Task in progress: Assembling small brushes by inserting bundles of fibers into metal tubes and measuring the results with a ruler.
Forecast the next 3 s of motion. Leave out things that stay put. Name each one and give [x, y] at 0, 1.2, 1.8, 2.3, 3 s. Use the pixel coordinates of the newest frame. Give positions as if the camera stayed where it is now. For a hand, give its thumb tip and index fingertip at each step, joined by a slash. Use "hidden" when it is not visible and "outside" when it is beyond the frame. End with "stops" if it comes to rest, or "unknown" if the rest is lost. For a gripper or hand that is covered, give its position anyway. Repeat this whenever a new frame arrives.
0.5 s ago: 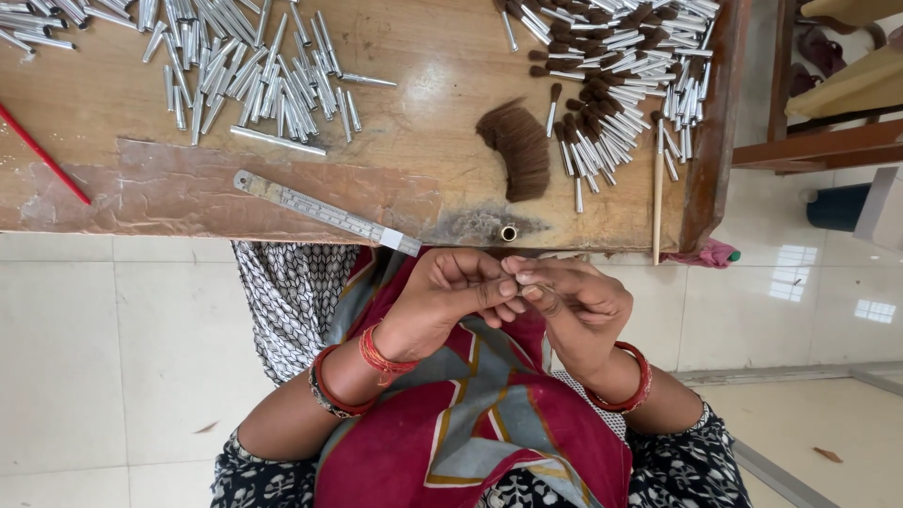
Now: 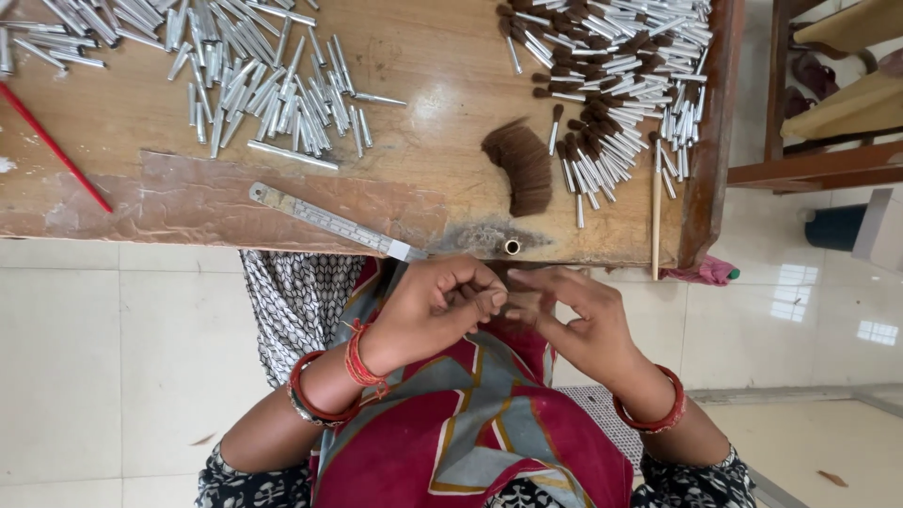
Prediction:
silver metal tube: [364, 127] hidden [517, 295] [514, 298] [507, 283]
left hand: [500, 296]/[497, 300] [399, 155]/[387, 145] [496, 282]/[500, 274] [494, 283]/[498, 281] [487, 279]/[485, 269]
right hand: [530, 309]/[517, 278] [544, 291]/[531, 277] [537, 300]/[541, 291] [526, 300]/[529, 288] [522, 296]/[519, 267]

